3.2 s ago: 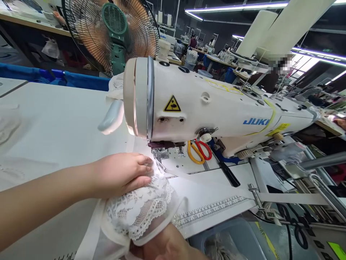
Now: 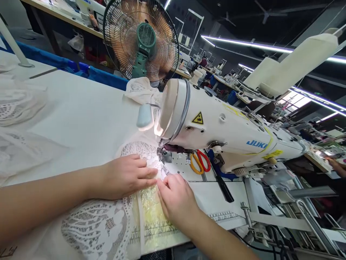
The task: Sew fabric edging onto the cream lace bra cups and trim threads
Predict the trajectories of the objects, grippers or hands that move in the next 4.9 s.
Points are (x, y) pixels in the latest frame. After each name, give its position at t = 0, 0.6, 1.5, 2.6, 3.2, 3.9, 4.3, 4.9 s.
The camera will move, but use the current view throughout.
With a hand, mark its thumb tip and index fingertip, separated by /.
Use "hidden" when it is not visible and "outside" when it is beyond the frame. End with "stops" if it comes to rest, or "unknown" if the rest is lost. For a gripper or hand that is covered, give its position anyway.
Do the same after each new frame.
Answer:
cream lace bra: (122, 206) (124, 183) (128, 183) (133, 184) (135, 182) (143, 171) (141, 168) (145, 163)
left hand: (146, 185)/(156, 187) (145, 163)/(156, 172) (142, 165)/(144, 171) (150, 160)/(141, 167) (152, 156)/(150, 161) (142, 175)/(147, 161) (135, 181)/(140, 154) (140, 161)/(143, 142)
right hand: (162, 189)/(158, 188) (157, 185)/(157, 168) (159, 193)/(159, 176) (152, 200)/(151, 205) (154, 190)/(153, 194) (161, 194)/(158, 192) (167, 196)/(156, 183) (166, 196)/(157, 165)

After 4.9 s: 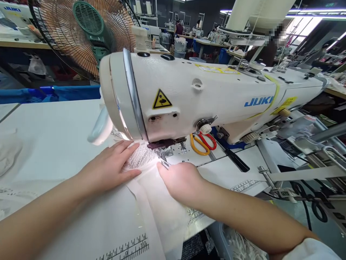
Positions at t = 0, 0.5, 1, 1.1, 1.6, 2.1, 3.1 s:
cream lace bra: (145, 166) (145, 164) (145, 162) (145, 161) (137, 154) (139, 152) (126, 140)
left hand: (138, 167)/(136, 146) (135, 155)/(127, 157) unknown
right hand: (176, 190)/(159, 163) (178, 189)/(162, 172) (177, 193)/(167, 185) (177, 194)/(169, 189) (183, 202)/(176, 202) (179, 193)/(175, 195) (175, 183)/(169, 177)

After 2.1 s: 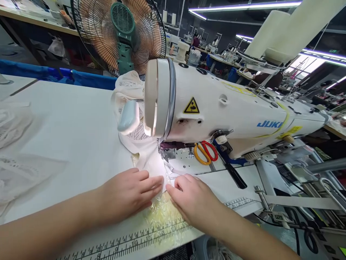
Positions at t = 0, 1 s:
cream lace bra: (145, 148) (135, 134)
left hand: (152, 196)/(163, 189) (148, 162)/(157, 162)
right hand: (177, 197)/(172, 198) (173, 186)/(168, 178)

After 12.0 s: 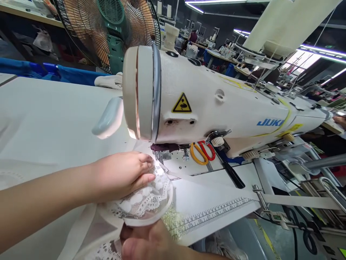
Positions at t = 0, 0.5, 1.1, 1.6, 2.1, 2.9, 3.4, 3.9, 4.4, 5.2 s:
cream lace bra: (135, 206) (137, 199) (117, 218) (118, 235) (116, 231) (117, 195) (115, 187) (117, 185) (122, 199) (135, 191)
left hand: (153, 174)/(152, 174) (152, 175)/(149, 164) (129, 191)/(153, 188) (136, 213)/(151, 212) (140, 195)/(157, 197) (141, 166)/(153, 173) (138, 153)/(150, 159) (139, 181)/(137, 187) (135, 163)/(134, 168) (146, 159)/(146, 162)
right hand: outside/(88, 196) (105, 254)/(94, 202) (148, 240)/(139, 217) (172, 190)/(169, 197) (166, 212)/(158, 202) (154, 193)/(153, 178) (154, 193)/(153, 180) (160, 210)/(155, 198) (135, 219)/(136, 218) (157, 196)/(155, 205)

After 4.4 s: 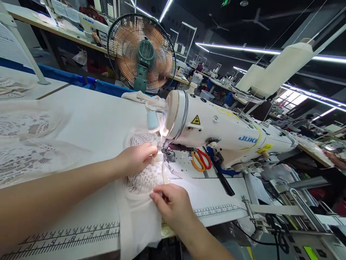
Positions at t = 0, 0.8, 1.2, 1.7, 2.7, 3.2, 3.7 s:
cream lace bra: (141, 181) (147, 180) (148, 178) (151, 174) (151, 167) (152, 165) (154, 168)
left hand: (151, 157)/(149, 161) (157, 157)/(156, 161) (157, 154)/(155, 159) (148, 173)/(153, 165) (144, 157)/(145, 149) (149, 151)/(142, 146) unknown
right hand: (151, 194)/(149, 197) (165, 185)/(162, 193) (164, 181)/(162, 188) (166, 191)/(163, 184) (161, 177)/(162, 162) (164, 183)/(163, 169) (172, 196)/(168, 186)

